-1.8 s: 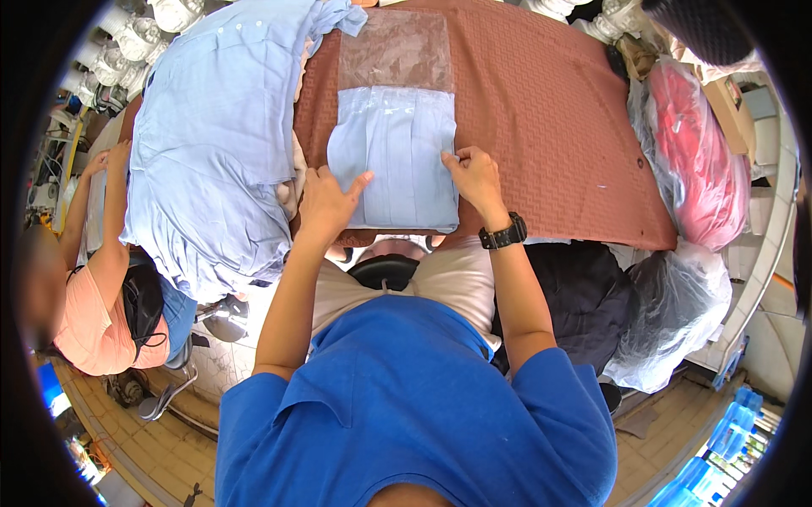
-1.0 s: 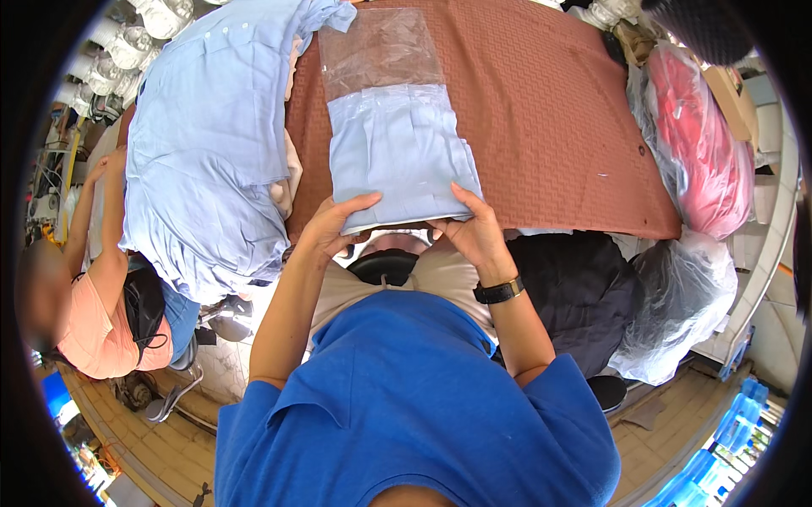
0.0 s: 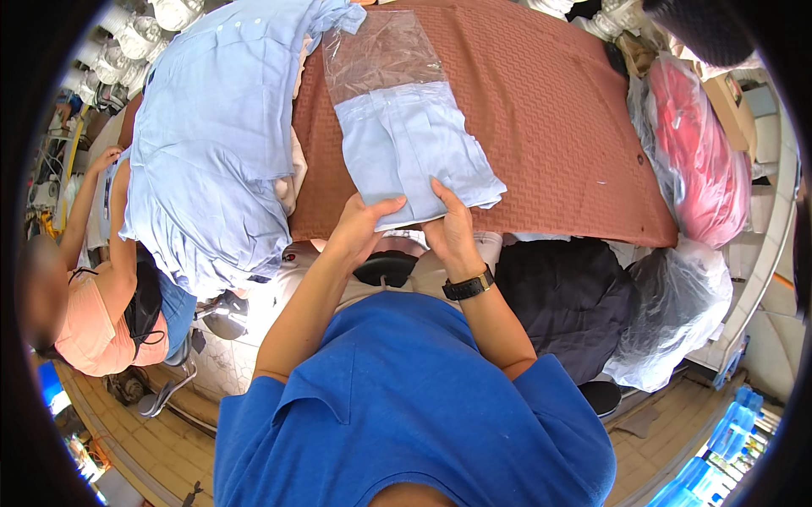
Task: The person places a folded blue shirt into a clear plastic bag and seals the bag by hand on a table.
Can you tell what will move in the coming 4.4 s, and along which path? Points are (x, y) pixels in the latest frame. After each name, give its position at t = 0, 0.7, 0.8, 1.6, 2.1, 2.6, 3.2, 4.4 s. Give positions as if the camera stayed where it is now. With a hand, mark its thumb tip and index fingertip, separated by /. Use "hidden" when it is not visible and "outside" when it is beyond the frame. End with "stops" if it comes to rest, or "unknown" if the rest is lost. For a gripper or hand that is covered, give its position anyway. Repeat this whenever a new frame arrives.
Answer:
folded light blue shirt: (411, 151) (396, 118) (397, 142) (391, 154) stops
clear plastic bag: (384, 60) (413, 47) (420, 60) (410, 64) stops
left hand: (403, 195)/(399, 191) (359, 112)/(378, 97) (366, 125)/(383, 112) (346, 210)/(320, 190) (397, 184)/(394, 161) (396, 186)/(395, 162) (390, 188)/(377, 158) (336, 195)/(343, 188)
right hand: (435, 181)/(432, 167) (381, 175)/(372, 122) (372, 200)/(373, 147) (417, 164)/(410, 150) (416, 153)/(412, 147) (404, 143)/(402, 138) (407, 123)/(409, 118) (410, 147)/(392, 126)

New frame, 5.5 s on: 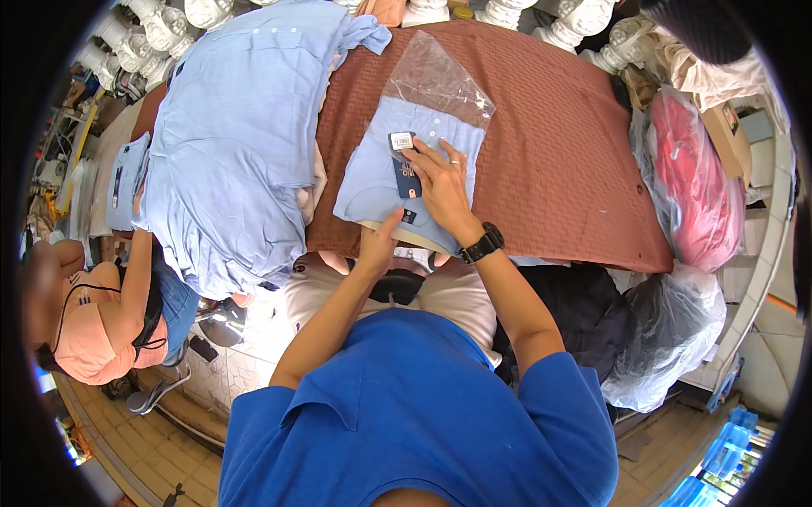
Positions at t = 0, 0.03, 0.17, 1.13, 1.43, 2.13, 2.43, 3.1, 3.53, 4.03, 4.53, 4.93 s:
folded light blue shirt: (412, 169) (413, 169) (417, 162) (420, 151) (420, 151) (422, 144) (420, 143) (418, 139) (416, 143) (422, 137) stops
left hand: (400, 209)/(396, 196) (400, 208)/(396, 195) (402, 203)/(396, 189) (404, 188)/(398, 173) (402, 181)/(399, 169) (409, 176)/(396, 159) (410, 173)/(398, 153) (405, 170)/(392, 152) (405, 173)/(391, 158) (410, 175)/(399, 157) (407, 170)/(393, 156) (406, 166)/(393, 150)
right hand: (418, 167)/(408, 152) (418, 167)/(409, 152) (419, 168)/(408, 152) (414, 165)/(409, 146) (481, 182)/(489, 165) (487, 140)/(459, 132) (462, 150)/(448, 141) (449, 151)/(441, 142) (487, 142)/(497, 135) (383, 127)/(386, 113) (382, 131)/(372, 120) (379, 134)/(367, 129)

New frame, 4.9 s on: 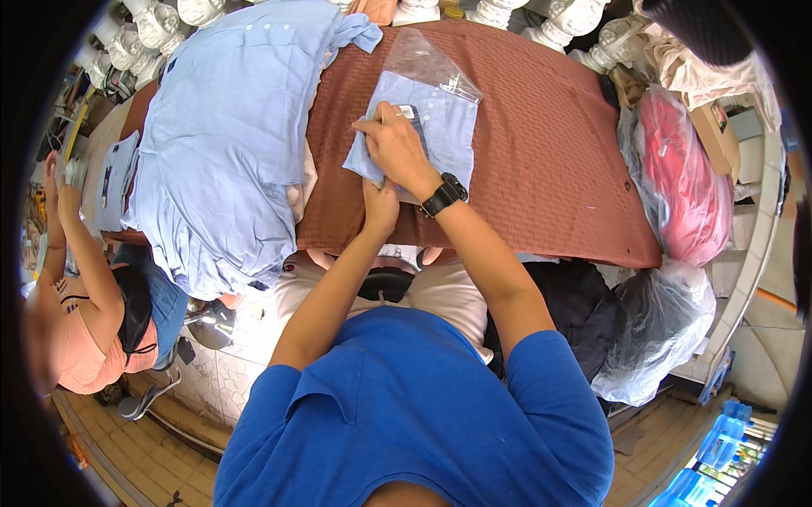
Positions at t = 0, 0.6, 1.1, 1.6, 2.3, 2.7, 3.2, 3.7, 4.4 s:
left hand: (396, 164)/(382, 148) (393, 158)/(378, 144) (400, 155)/(386, 142) (406, 164)/(386, 147) (403, 152)/(390, 139) (381, 152)/(365, 142) (367, 129)/(368, 116) (377, 128)/(373, 106) (374, 124)/(371, 107)
right hand: (369, 131)/(357, 126) (433, 149)/(440, 129) (457, 152)/(458, 145) (461, 154)/(462, 152) (415, 144)/(417, 115) (372, 127)/(374, 110) (377, 112)/(375, 108) (380, 114)/(378, 111) (373, 121)/(366, 115)

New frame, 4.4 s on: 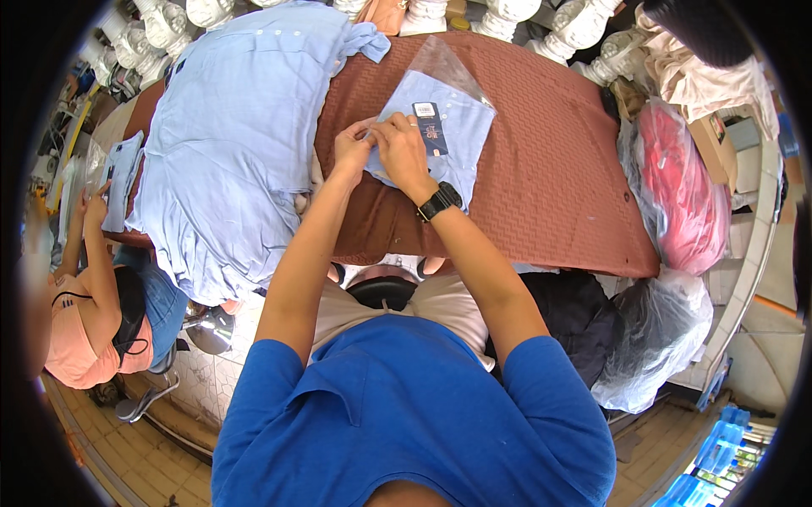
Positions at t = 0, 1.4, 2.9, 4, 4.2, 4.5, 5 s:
folded light blue shirt: (430, 134) (440, 135) (437, 135) (434, 124) (434, 122) (435, 116) (447, 142)
clear plastic bag: (435, 106) (440, 112) (442, 112) (438, 113) (437, 113) (438, 117) (451, 152)
left hand: (382, 134)/(379, 117) (395, 155)/(409, 133) (458, 170)/(466, 162) (426, 171)/(453, 156) (429, 174)/(464, 152) (432, 175)/(468, 156) (464, 232)/(497, 202)
right hand: (383, 131)/(376, 125) (469, 187)/(477, 180) (472, 172)/(467, 157) (454, 157)/(452, 148) (455, 153)/(449, 145) (454, 141)/(450, 145) (474, 185)/(467, 179)

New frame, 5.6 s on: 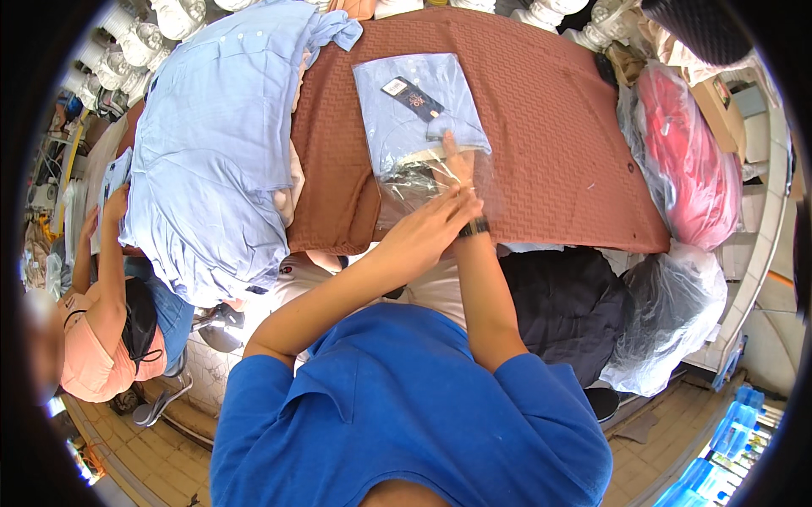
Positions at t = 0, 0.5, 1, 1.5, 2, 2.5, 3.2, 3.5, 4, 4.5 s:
folded light blue shirt: (420, 110) (422, 123) (426, 127) (423, 135) (422, 132) (421, 133) (406, 114) (400, 140) stops
clear plastic bag: (424, 134) (427, 147) (431, 147) (426, 153) (428, 154) (429, 151) (411, 129) (402, 161) stops
left hand: (452, 235)/(481, 199) (395, 161)/(394, 179) (420, 147)/(407, 113) (444, 142)/(450, 112) (466, 173)/(476, 136) (423, 138)/(427, 121) (337, 112)/(385, 112) (327, 170)/(314, 151) (402, 252)/(411, 235) (404, 259)/(405, 253)
right hand: (449, 133)/(443, 127) (453, 153)/(453, 146) (451, 175)/(449, 159) (470, 221)/(457, 203) (523, 208)/(527, 208) (479, 166)/(478, 172) (351, 164)/(357, 155) (394, 265)/(399, 253) (428, 261)/(422, 252) (423, 288)/(419, 273)

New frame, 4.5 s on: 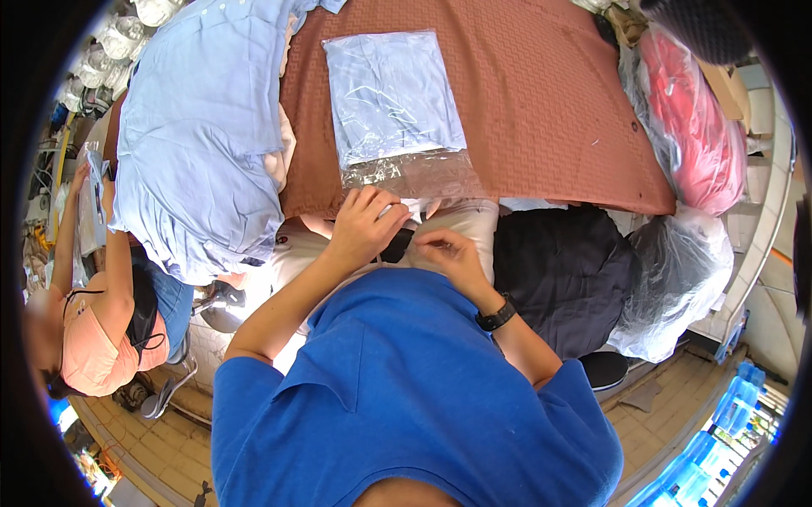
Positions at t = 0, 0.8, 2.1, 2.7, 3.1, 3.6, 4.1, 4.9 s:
left hand: (404, 217)/(404, 210) (396, 172)/(394, 166) (338, 151)/(340, 140) (367, 174)/(384, 131) (380, 150)/(391, 130) (370, 155)/(369, 128) (380, 162)/(382, 149) (371, 96)/(377, 73)
right hand: (425, 247)/(420, 232) (415, 204)/(407, 184) (361, 185)/(360, 157) (388, 176)/(393, 139) (369, 149)/(380, 108) (378, 191)/(368, 159) (410, 190)/(400, 171) (363, 146)/(361, 114)

